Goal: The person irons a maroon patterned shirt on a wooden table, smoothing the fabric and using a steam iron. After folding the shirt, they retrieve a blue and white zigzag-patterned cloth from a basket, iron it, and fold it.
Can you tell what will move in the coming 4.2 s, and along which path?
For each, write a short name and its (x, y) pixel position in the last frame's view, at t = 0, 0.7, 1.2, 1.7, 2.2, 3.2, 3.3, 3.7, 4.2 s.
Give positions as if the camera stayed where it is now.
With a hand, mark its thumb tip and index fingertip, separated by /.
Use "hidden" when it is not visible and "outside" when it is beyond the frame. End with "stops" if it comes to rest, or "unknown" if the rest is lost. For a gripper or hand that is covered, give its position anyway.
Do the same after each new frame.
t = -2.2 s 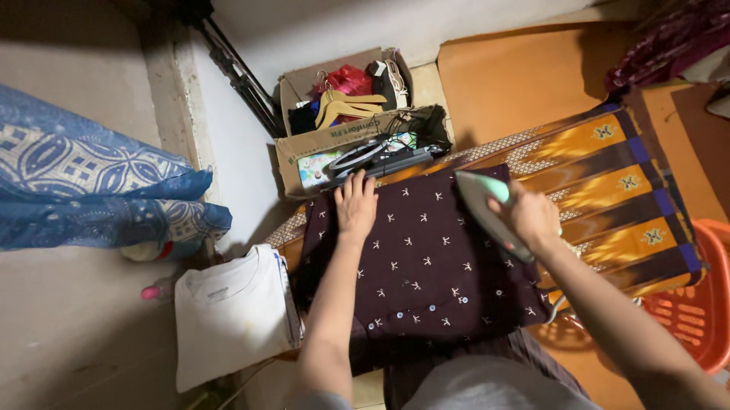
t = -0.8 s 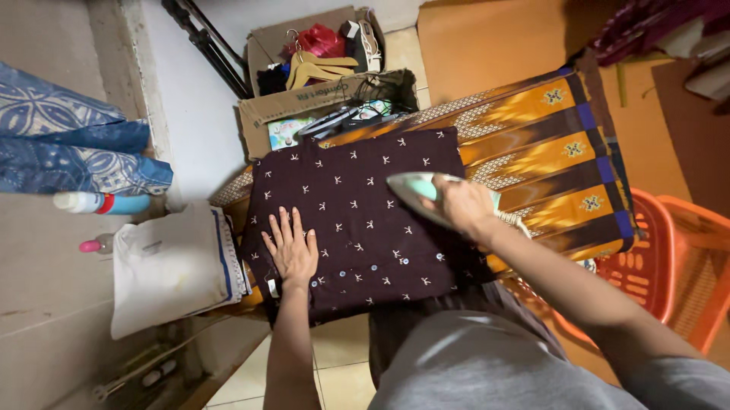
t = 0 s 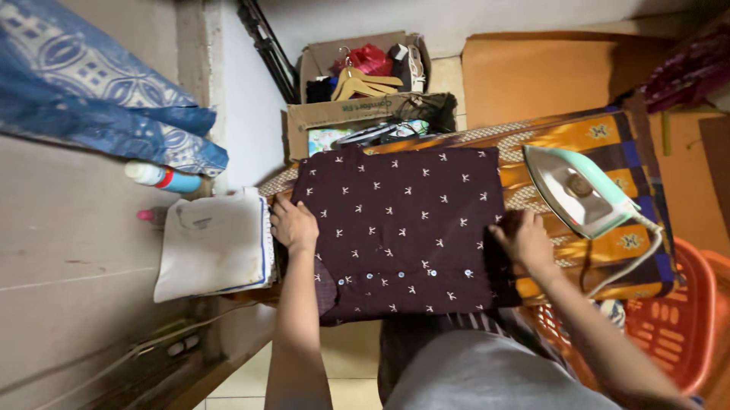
maroon patterned shirt: (399, 233) (416, 266) (391, 262) (391, 262) (391, 262) (393, 268) (395, 270) (387, 268) (385, 262)
mint and white steam iron: (577, 191) (577, 191) (563, 180) (437, 227) (380, 182) (325, 218) (327, 218) (331, 195) (358, 184)
left hand: (303, 203)/(279, 195) (325, 256)/(318, 258) (352, 197)/(355, 191) (384, 185)/(383, 176) (322, 199)/(309, 193) (324, 261)/(322, 265) (324, 261)/(320, 264) (322, 263)/(319, 265) (340, 232)/(319, 206)
right hand: (494, 227)/(528, 211) (549, 313)/(545, 299) (548, 169)/(589, 147) (424, 237)/(431, 217) (361, 184)/(374, 166) (315, 243)/(311, 223) (315, 244)/(314, 224) (317, 205)/(329, 187) (339, 183)/(353, 162)

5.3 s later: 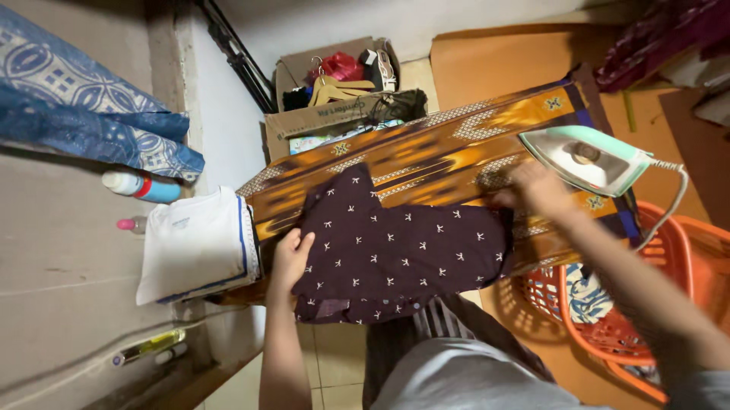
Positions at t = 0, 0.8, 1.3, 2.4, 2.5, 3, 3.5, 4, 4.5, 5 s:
maroon patterned shirt: (397, 248) (397, 244) (381, 24) (402, 193) (402, 191) (393, 193) (387, 209) (378, 203) (363, 199) (363, 199)
mint and white steam iron: (586, 161) (586, 161) (586, 161) (586, 161) (586, 161) (579, 160) (581, 166) (477, 208) (441, 249) (446, 265)
left hand: (313, 234)/(307, 236) (134, 149)/(126, 152) outside (322, 232)/(305, 230) (325, 234)/(314, 227) (328, 272)/(333, 269) (329, 332)/(329, 330) (315, 246)/(315, 243) (301, 210)/(290, 202) (384, 320)/(378, 303)
right hand: (499, 197)/(506, 172) (659, 84)/(654, 76) (646, 59)/(636, 42) (525, 239)/(520, 225) (523, 237)/(522, 224) (585, 154)/(614, 128) (581, 160)/(594, 134) (471, 200)/(480, 172) (439, 241)/(457, 221) (438, 257)/(456, 241)

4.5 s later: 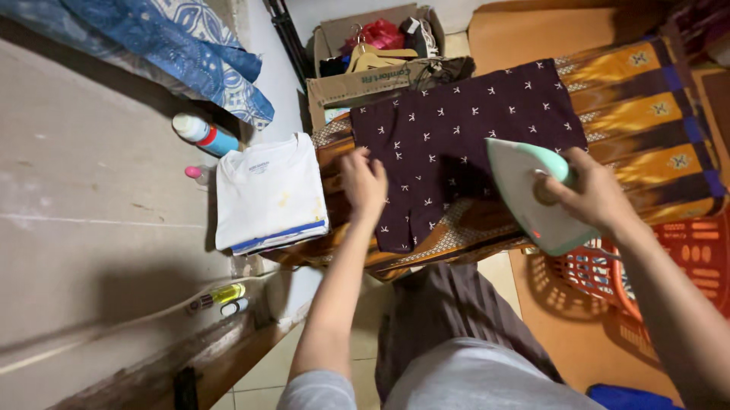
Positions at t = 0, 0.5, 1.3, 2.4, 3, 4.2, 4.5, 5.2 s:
mint and white steam iron: (538, 194) (541, 212) (435, 221) (411, 244) (585, 161) (528, 180) (517, 175) (401, 168)
left hand: (376, 164)/(364, 156) (469, 270)/(457, 256) (386, 243)/(384, 247) (357, 255)/(363, 255) (397, 237)/(390, 240) (370, 210)/(358, 215) (354, 204)/(351, 210) (355, 204)/(354, 208)
right hand: (546, 181)/(561, 163) (541, 199)/(556, 184) (440, 212)/(451, 200) (410, 242)/(408, 228) (589, 156)/(589, 138) (515, 195)/(512, 175) (521, 181)/(512, 164) (399, 183)/(397, 167)

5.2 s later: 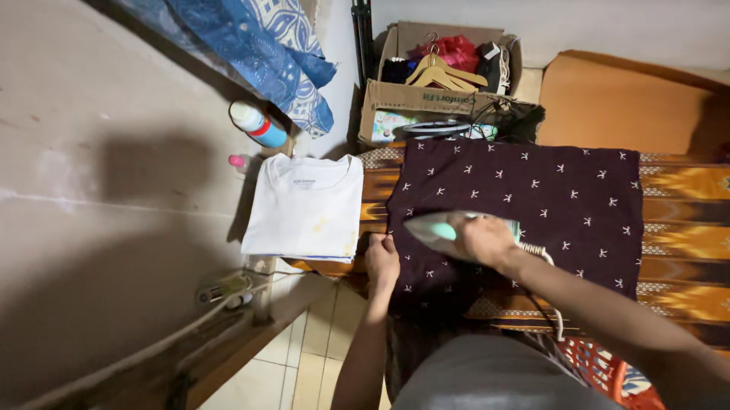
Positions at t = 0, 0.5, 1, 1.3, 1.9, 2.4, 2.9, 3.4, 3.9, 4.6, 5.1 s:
maroon patterned shirt: (516, 211) (516, 211) (516, 211) (516, 211) (516, 211) (516, 211) (516, 211) (513, 220) (573, 177) (600, 309) (537, 261)
mint and white steam iron: (459, 236) (450, 203) (537, 186) (529, 241) (606, 229) (659, 218) (672, 281) outside stops
left hand: (389, 234)/(386, 237) (389, 230)/(384, 233) (401, 220)/(391, 222) (398, 220)/(389, 220) (398, 222)/(389, 220) (399, 221)/(390, 220) (396, 224)/(387, 224) (392, 229)/(387, 237) (385, 132)/(384, 141) (395, 305)/(395, 320) (406, 325)/(396, 320)
right hand: (446, 239)/(449, 220) (441, 195)/(444, 186) (537, 176)/(547, 168) (526, 238)/(525, 226) (613, 217)/(626, 210) (672, 205)/(685, 199) (686, 274)/(706, 273) (635, 274)/(674, 275) outside outside (625, 377)/(625, 379)

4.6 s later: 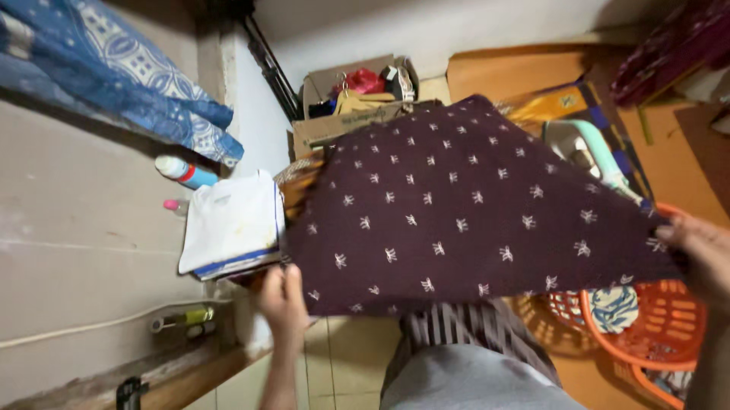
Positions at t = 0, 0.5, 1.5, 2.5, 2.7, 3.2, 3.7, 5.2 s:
maroon patterned shirt: (445, 216) (436, 212) (421, 195) stops
mint and white steam iron: (584, 153) (584, 153) (584, 153) (584, 153) (584, 153) (574, 163) (358, 198) (491, 180)
left hand: (292, 269)/(298, 283) (345, 304)/(338, 304) (317, 222)/(304, 220) (325, 182)/(315, 184) (326, 180)/(316, 184) (317, 206)/(306, 209) (317, 214)/(315, 214) (356, 192)/(336, 172)
right hand: (664, 235)/(666, 245) (553, 290)/(560, 294) (518, 194)/(531, 187) (453, 205)/(457, 172) (482, 202)/(480, 170) (569, 144)/(591, 142) (351, 194)/(360, 181) (487, 168)/(507, 168)

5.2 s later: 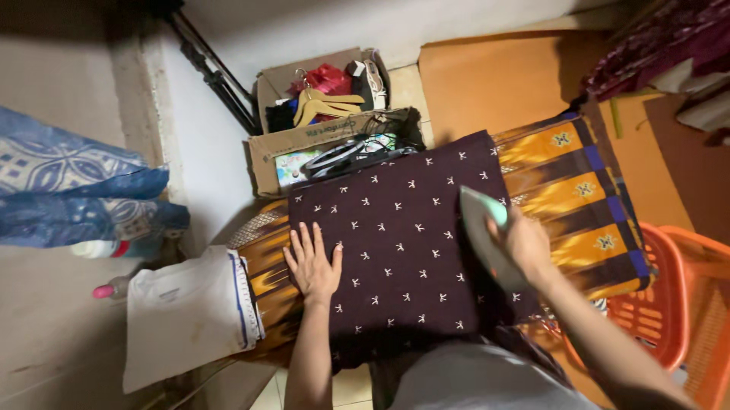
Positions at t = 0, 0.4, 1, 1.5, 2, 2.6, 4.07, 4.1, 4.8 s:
maroon patterned shirt: (405, 251) (405, 251) (405, 251) (411, 239) (427, 257) (425, 287) (408, 210) (409, 205) (414, 232)
mint and white steam iron: (493, 237) (506, 205) (573, 214) (591, 208) stops
left hand: (339, 247)/(314, 224) (338, 247)/(313, 224) (320, 283)/(294, 269) (338, 372)/(329, 362) (360, 363)/(355, 355) outside/(355, 397) (241, 221)/(241, 221) (234, 204)/(233, 202) (310, 329)/(293, 310)
right hand: (488, 220)/(509, 218) (505, 185)/(528, 183) (581, 201)/(612, 178) (522, 326)/(519, 311) (553, 377)/(548, 368) (603, 353)/(601, 357) (606, 165)/(610, 162) (612, 152)/(616, 150) (542, 283)/(542, 275)

